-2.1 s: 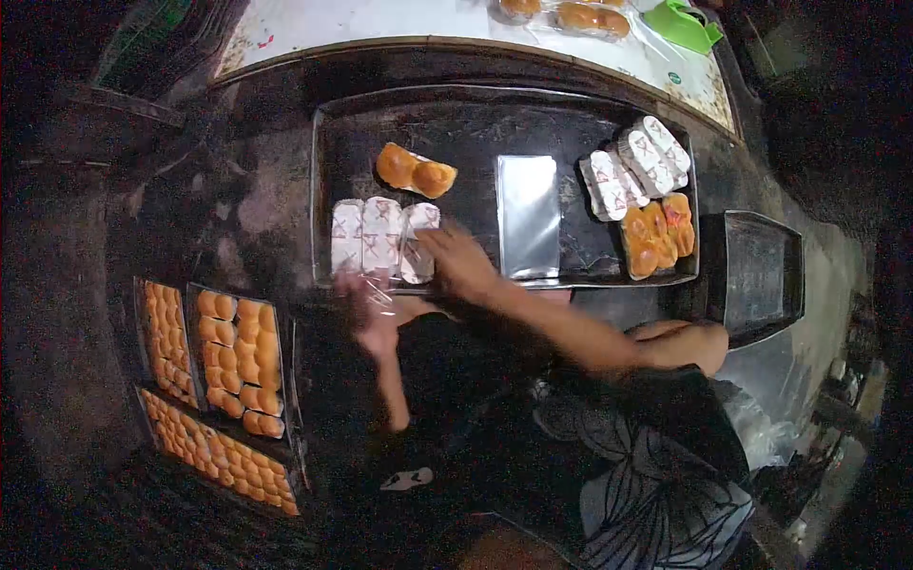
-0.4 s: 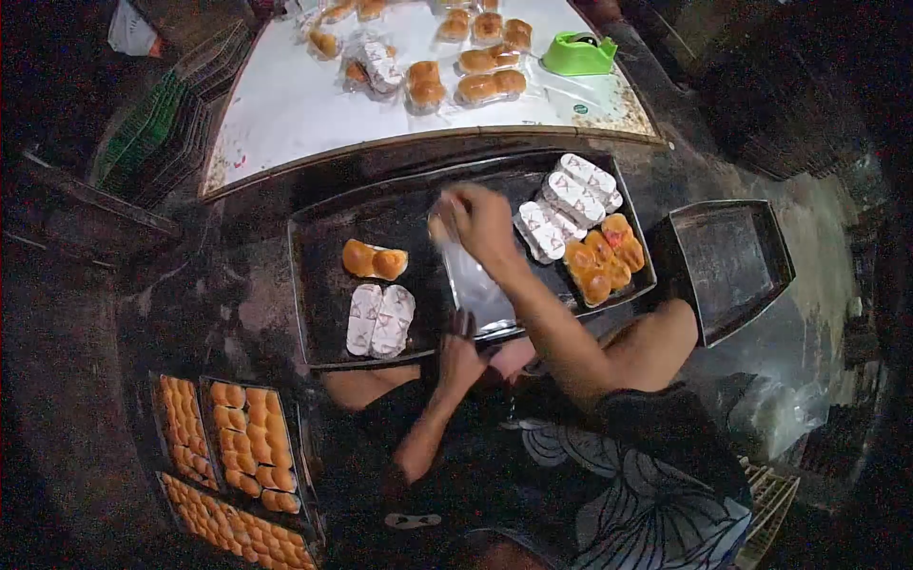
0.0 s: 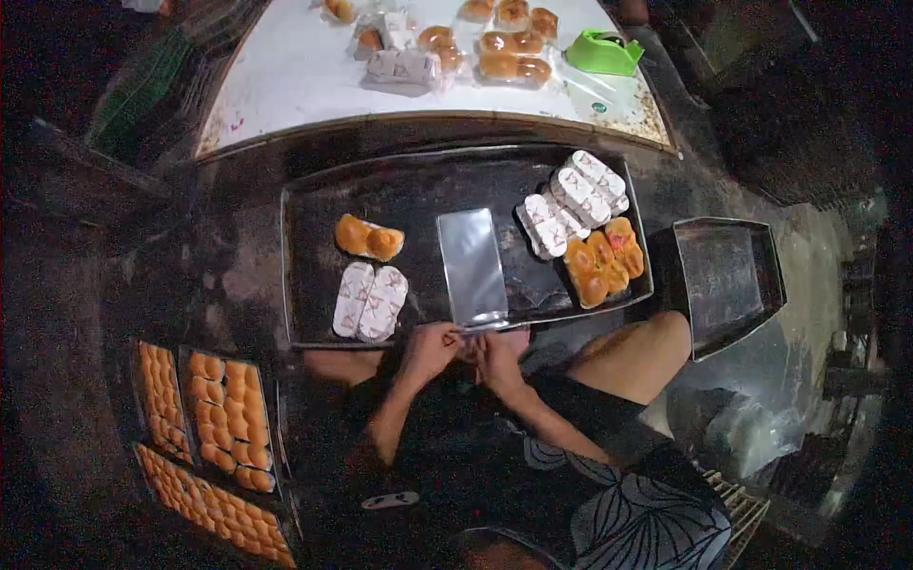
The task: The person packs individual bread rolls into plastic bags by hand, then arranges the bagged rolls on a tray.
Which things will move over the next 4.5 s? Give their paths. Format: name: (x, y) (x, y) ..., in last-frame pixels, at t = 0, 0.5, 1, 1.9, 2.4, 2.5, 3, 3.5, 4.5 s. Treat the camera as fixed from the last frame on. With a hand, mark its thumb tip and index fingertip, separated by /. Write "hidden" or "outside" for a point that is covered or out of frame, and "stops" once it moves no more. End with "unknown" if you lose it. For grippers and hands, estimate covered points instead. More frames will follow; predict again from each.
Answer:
double bread roll in paper liner: (382, 304) (382, 304) (376, 320) (412, 322) hidden hidden hidden hidden hidden
double bread roll in paper liner: (352, 299) (352, 299) (352, 299) (352, 299) (352, 299) (352, 299) (352, 299) (383, 313) (425, 318)
clear plastic bag: (468, 333) (407, 303) (344, 306) (405, 311) hidden hidden hidden hidden hidden
clear plastic bag: hidden hidden hidden hidden (461, 329) (456, 347) (376, 319) (311, 302) (357, 248)
left hand: (460, 338)/(460, 334) (411, 334)/(399, 319) (324, 291)/(330, 288) (407, 324)/(417, 305) (451, 334)/(456, 327) (453, 333)/(454, 328) (353, 311)/(363, 296) (286, 307)/(297, 291) (413, 316)/(405, 276)
right hand: (469, 352)/(473, 343) (441, 287)/(411, 288) (390, 303)/(370, 295) (440, 352)/(450, 303) (460, 331)/(469, 335) (457, 361)/(461, 360) (387, 315)/(369, 312) (386, 304)/(385, 296) (428, 292)/(461, 256)

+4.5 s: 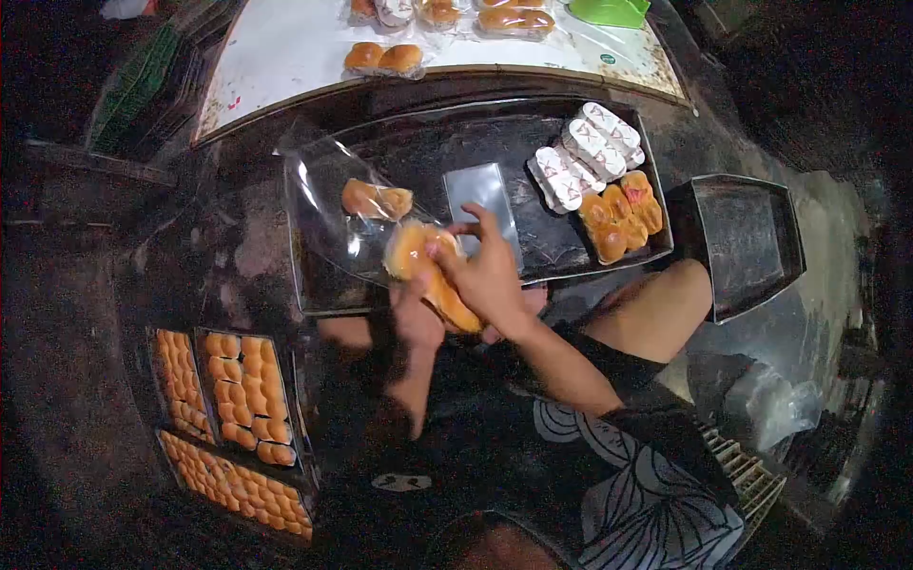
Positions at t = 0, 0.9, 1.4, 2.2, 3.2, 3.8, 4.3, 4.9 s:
double bread roll in paper liner: (432, 275) (452, 220) hidden hidden hidden hidden hidden hidden
double bread roll in paper liner: (558, 178) (558, 178) (558, 178) (555, 169) (428, 281) (434, 260) (493, 163) hidden
clear plastic bag: (357, 207) (460, 221) hidden hidden hidden hidden hidden hidden
clear plastic bag: hidden hidden (461, 304) (381, 254) (423, 264) (427, 253) (492, 161) hidden
left hand: (420, 273)/(411, 232) (476, 280)/(473, 269) (458, 295)/(456, 293) (370, 251)/(385, 230) (399, 262)/(427, 238) (425, 269)/(440, 250) (491, 273)/(476, 246) (508, 279)/(502, 271)
right hand: (434, 247)/(468, 208) (470, 192)/(474, 191) (469, 323)/(478, 317) (547, 177)/(564, 162) (443, 288)/(481, 234) (456, 277)/(484, 229) (506, 132)/(518, 111) (504, 274)/(493, 265)

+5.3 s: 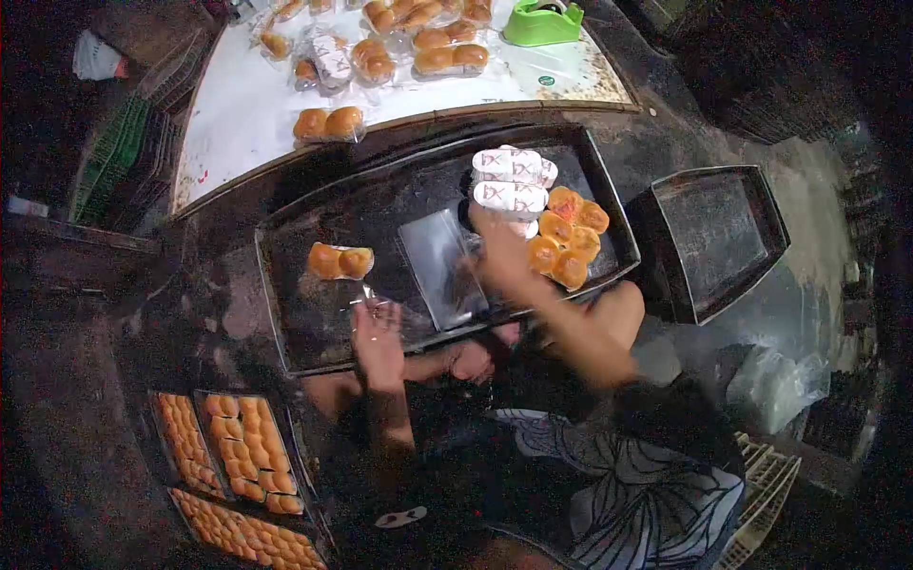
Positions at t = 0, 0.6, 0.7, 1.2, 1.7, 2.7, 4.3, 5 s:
double bread roll in paper liner: (509, 198) (455, 337) (431, 333) (426, 362) (422, 338) (368, 318) hidden hidden
double bread roll in paper liner: hidden (498, 224) (498, 224) (498, 224) (498, 224) (498, 224) (498, 224) (484, 239)
clear plastic bag: (371, 302) (346, 312) (350, 312) (340, 313) (338, 291) (340, 316) hidden hidden
clear plastic bag: hidden hidden hidden hidden hidden hidden (441, 309) (350, 314)
left hand: (356, 309)/(364, 298) (326, 321)/(344, 289) (331, 326)/(345, 294) (383, 332)/(342, 291) (372, 337)/(400, 303) (388, 335)/(382, 307) (470, 337)/(463, 327) (328, 316)/(342, 295)
right hand: (467, 255)/(480, 210) (473, 298)/(444, 310) (428, 327)/(433, 307) (417, 344)/(440, 324) (417, 330)/(452, 280) (418, 321)/(407, 303) (472, 310)/(447, 304) (495, 247)/(484, 248)

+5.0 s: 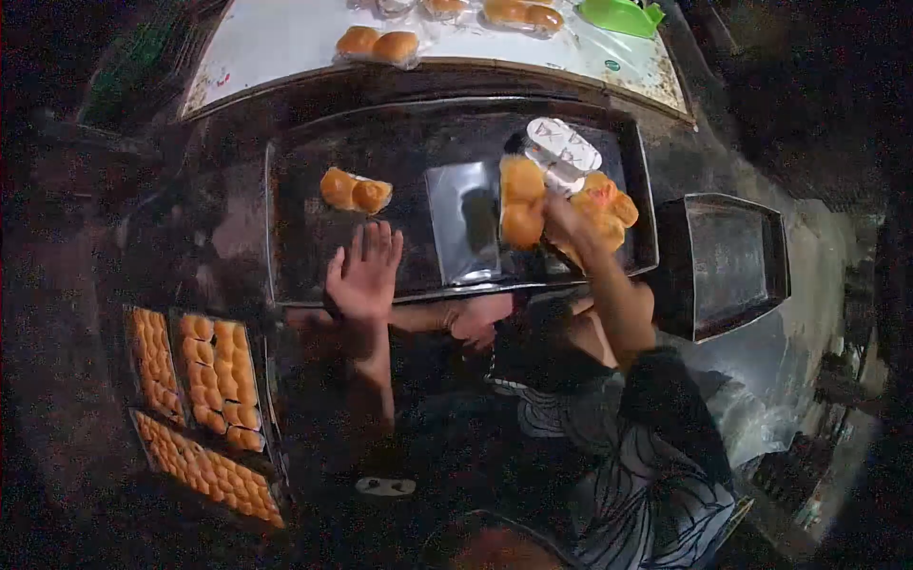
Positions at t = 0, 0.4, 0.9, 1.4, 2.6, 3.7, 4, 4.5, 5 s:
double bread roll in paper liner: (522, 202) (436, 251) (408, 224) hidden hidden hidden hidden hidden hidden
double bread roll in paper liner: (562, 145) (562, 145) (562, 145) (562, 145) (562, 145) (464, 306) (454, 319) (423, 261) hidden
clear plastic bag: (365, 249) (360, 251) (404, 228) hidden hidden hidden hidden hidden hidden
clear plastic bag: hidden hidden hidden (463, 229) (487, 240) (391, 238) (389, 243) (411, 253) hidden
left hand: (341, 248)/(360, 227) (372, 253)/(366, 222) (420, 267)/(440, 255) (438, 223)/(438, 221) (474, 250)/(468, 231) (430, 267)/(402, 229) (433, 294)/(426, 250) (433, 297)/(447, 286) (442, 296)/(444, 288)
right hand: (528, 213)/(514, 211) (436, 273)/(457, 239) (437, 265)/(455, 226) (463, 263)/(464, 236) (518, 251)/(494, 239) (452, 282)/(467, 270) (438, 296)/(463, 268) (454, 286)/(460, 254) (465, 337)/(463, 323)

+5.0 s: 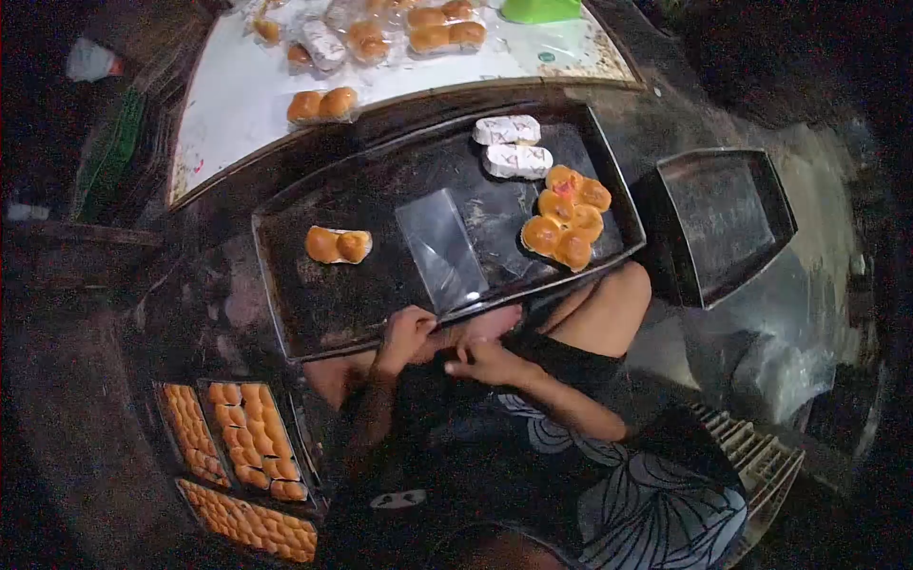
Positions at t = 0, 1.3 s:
bread roll with red topping: (578, 188) (519, 292)
clear plastic bag: (448, 328) (366, 291)
left hand: (432, 324)/(433, 316) (335, 288)/(358, 266)
right hand: (457, 357)/(454, 345) (516, 292)/(522, 287)

